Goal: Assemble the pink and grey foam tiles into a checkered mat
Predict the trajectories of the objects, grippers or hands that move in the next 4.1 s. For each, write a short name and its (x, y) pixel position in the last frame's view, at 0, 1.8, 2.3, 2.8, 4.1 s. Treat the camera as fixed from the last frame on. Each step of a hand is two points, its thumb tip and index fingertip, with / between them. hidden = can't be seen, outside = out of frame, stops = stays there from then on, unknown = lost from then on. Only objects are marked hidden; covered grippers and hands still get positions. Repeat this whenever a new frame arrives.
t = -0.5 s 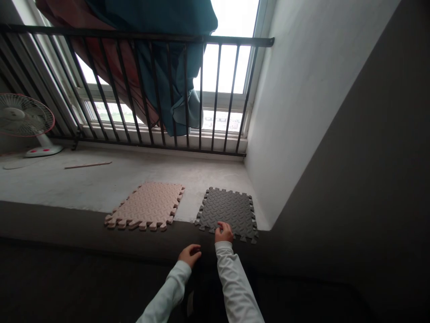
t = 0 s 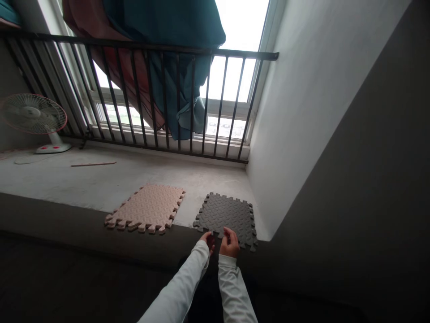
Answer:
grey foam tile: (226, 219) (143, 205) (141, 206) (141, 206) (147, 207)
left hand: (211, 232)/(211, 234) (169, 223)/(170, 216) unknown
right hand: (227, 236)/(224, 228) (220, 234)/(215, 231) stops

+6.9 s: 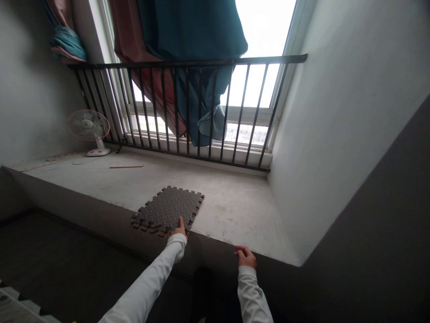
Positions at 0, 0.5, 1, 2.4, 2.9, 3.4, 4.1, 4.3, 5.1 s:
grey foam tile: (169, 209) (167, 206) (164, 201) (245, 232) (246, 232) (255, 233) (264, 231) stops
left hand: (184, 236)/(179, 218) (177, 233)/(173, 215) (172, 224)/(169, 211) unknown
right hand: (239, 250)/(236, 247) (241, 251)/(237, 248) (242, 252)/(239, 249) (268, 259)/(271, 254) (241, 254)/(243, 245) (241, 255)/(243, 245) (246, 256)/(247, 249) (246, 255)/(247, 248) (246, 258)/(249, 251)

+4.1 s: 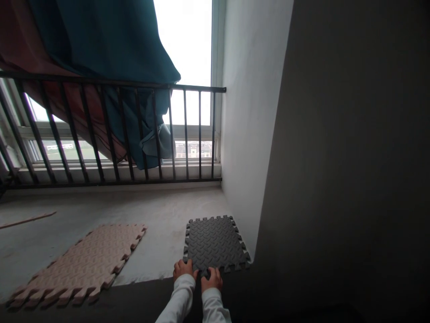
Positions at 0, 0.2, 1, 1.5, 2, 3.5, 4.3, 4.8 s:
pink foam tile: (87, 260) (87, 260) (87, 260) (86, 260) (104, 255) (161, 251) stops
left hand: (194, 271)/(191, 264) (194, 271)/(191, 263) (125, 278)/(125, 266) (98, 289)/(101, 287) (131, 265)/(127, 267) (164, 288)/(169, 274) (166, 278)/(168, 268) (166, 283)/(165, 273)
right hand: (207, 278)/(207, 269) (207, 277)/(208, 268) (207, 281)/(210, 270) (202, 283)/(202, 271) (201, 282)/(200, 272) (201, 279)/(199, 269) (179, 301)/(184, 274) (170, 303)/(181, 274)

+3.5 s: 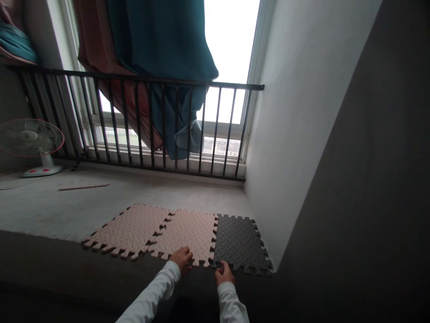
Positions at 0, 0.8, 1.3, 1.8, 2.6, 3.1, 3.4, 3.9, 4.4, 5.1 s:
left hand: (187, 269)/(192, 258) (189, 261)/(191, 253) (189, 265)/(188, 256) (188, 261)/(188, 257) (188, 260)/(185, 256) (186, 263)/(184, 252) unknown
right hand: (221, 272)/(219, 262) (200, 285)/(204, 262) (193, 283)/(203, 261) (192, 277)/(199, 255) (190, 275)/(197, 252) (200, 274)/(204, 255) (201, 277)/(204, 255) (201, 273)/(203, 253) (198, 272)/(205, 252) (217, 265)/(224, 253)

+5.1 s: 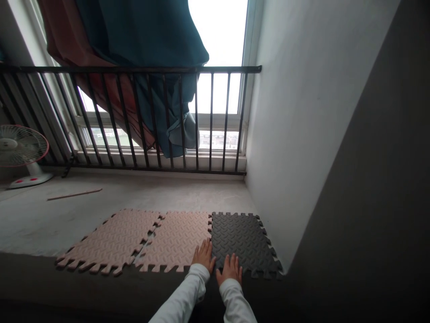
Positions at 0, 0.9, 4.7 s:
grey foam tile: (242, 241) (238, 242) (241, 252)
left hand: (212, 258)/(211, 243) (207, 235)/(211, 231) (118, 268)/(115, 267)
right hand: (221, 270)/(228, 255) (254, 261)/(258, 238) unknown

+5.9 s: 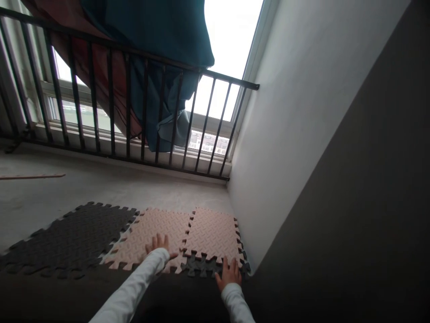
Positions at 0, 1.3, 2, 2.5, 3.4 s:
pink foam tile: (213, 234) (213, 203) stops
left hand: (177, 254)/(167, 236) (160, 267)/(156, 246) stops
right hand: (219, 276)/(226, 257) (207, 216)/(218, 212) (192, 221)/(202, 214) (190, 221)/(198, 215) (207, 219)/(215, 217)

